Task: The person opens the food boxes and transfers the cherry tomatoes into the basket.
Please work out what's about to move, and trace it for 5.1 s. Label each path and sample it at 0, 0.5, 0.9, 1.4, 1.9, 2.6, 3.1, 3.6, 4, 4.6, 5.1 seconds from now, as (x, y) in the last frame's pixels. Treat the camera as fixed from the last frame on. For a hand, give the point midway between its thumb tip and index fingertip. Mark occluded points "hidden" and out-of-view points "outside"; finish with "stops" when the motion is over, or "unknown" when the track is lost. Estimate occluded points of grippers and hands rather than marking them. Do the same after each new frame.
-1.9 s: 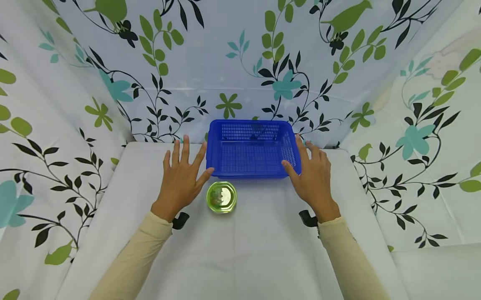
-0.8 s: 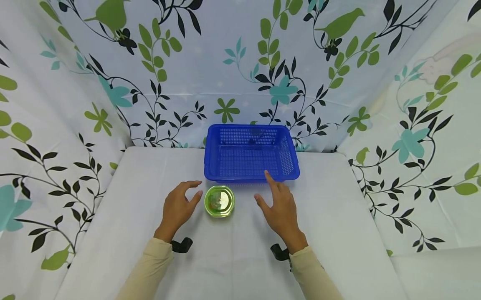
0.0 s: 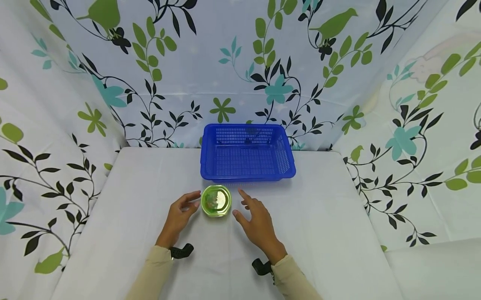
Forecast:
green plastic lid: (216, 200) (216, 200) (215, 201) (215, 200) (216, 199) (233, 197) (249, 199) (255, 200) stops
right hand: (233, 200) (223, 207) (220, 209) (220, 209) (220, 207) (238, 206) (253, 208) (258, 208) (258, 209) (259, 210) (250, 204)

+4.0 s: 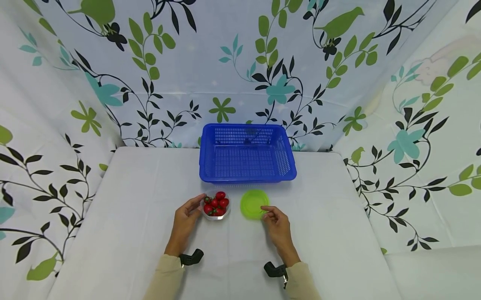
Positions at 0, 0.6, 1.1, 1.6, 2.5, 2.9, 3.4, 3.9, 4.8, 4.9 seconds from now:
red cherry tomato: (223, 203) (223, 203) (223, 203) (223, 203) (223, 203) (223, 203) (224, 203) (224, 203) (224, 193) (224, 191)
right hand: (258, 211) (259, 212) (250, 207) (231, 201) (219, 202) (218, 202) (218, 202) (219, 204) (219, 193) (219, 191)

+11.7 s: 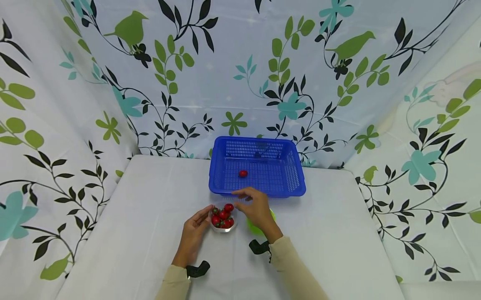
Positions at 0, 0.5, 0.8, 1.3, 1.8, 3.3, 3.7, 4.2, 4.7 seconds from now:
right hand: (229, 199) (225, 204) (224, 206) (225, 208) (225, 208) (224, 208) (225, 209) (220, 209) (217, 212)

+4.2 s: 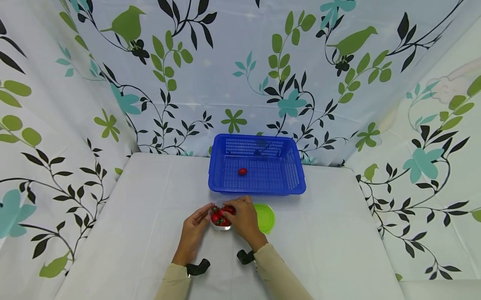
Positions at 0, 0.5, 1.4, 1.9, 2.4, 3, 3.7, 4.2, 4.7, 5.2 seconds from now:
red cherry tomato: (223, 212) (223, 211) (223, 207) (228, 196) (236, 184) (247, 170) (251, 159) stops
right hand: (219, 207) (217, 210) (218, 206) (224, 195) (232, 183) (244, 168) (248, 157) (246, 159) stops

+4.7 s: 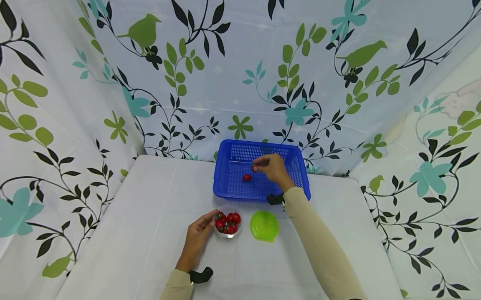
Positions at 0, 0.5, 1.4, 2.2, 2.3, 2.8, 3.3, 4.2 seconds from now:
right hand: (250, 167) (250, 168) (251, 173) (251, 173) (252, 171) (252, 159) (246, 172) (233, 211)

